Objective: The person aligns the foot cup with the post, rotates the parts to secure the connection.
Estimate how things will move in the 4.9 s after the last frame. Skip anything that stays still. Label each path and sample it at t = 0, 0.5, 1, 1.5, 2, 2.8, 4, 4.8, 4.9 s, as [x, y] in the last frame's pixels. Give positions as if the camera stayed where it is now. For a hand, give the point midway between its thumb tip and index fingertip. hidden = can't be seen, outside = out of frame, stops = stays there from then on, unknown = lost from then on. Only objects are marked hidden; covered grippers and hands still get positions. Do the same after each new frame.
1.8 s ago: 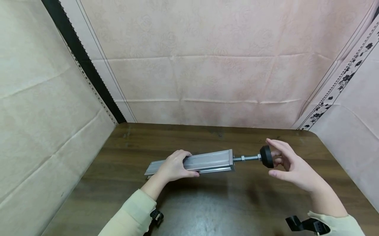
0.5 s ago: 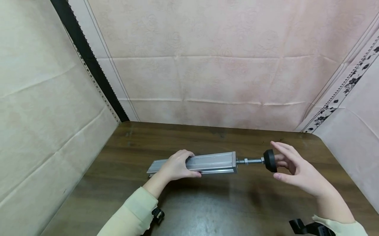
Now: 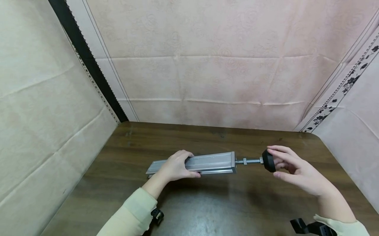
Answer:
right hand: [271, 162] [271, 155] [271, 162] [270, 159] [271, 156] [273, 159] [272, 154] [272, 159] [273, 159]

